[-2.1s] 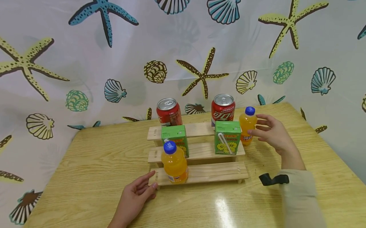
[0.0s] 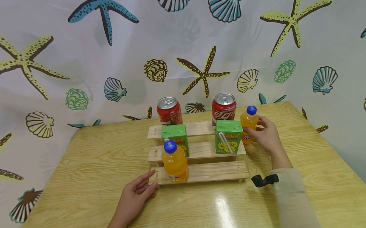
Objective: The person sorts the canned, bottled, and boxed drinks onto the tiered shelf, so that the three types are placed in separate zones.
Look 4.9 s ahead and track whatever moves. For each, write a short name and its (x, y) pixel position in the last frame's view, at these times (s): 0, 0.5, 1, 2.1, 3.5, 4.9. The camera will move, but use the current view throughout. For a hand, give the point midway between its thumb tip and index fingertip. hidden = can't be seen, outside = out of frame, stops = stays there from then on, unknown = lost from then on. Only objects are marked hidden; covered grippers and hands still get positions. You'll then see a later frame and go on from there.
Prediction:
orange soda bottle with blue cap: (249, 125) (250, 126) (253, 130) (259, 136) (253, 154) (233, 157)
right hand: (232, 120) (232, 121) (234, 123) (241, 130) (234, 146) (218, 149)

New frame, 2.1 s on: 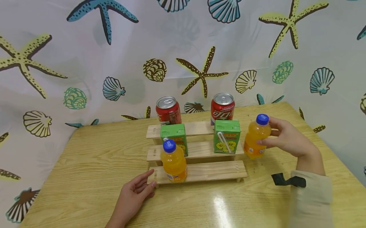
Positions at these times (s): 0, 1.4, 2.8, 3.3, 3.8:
orange soda bottle with blue cap: (257, 136) (252, 154) (232, 157) (229, 158) (228, 157)
right hand: (239, 130) (233, 146) (217, 149) (214, 151) (213, 150)

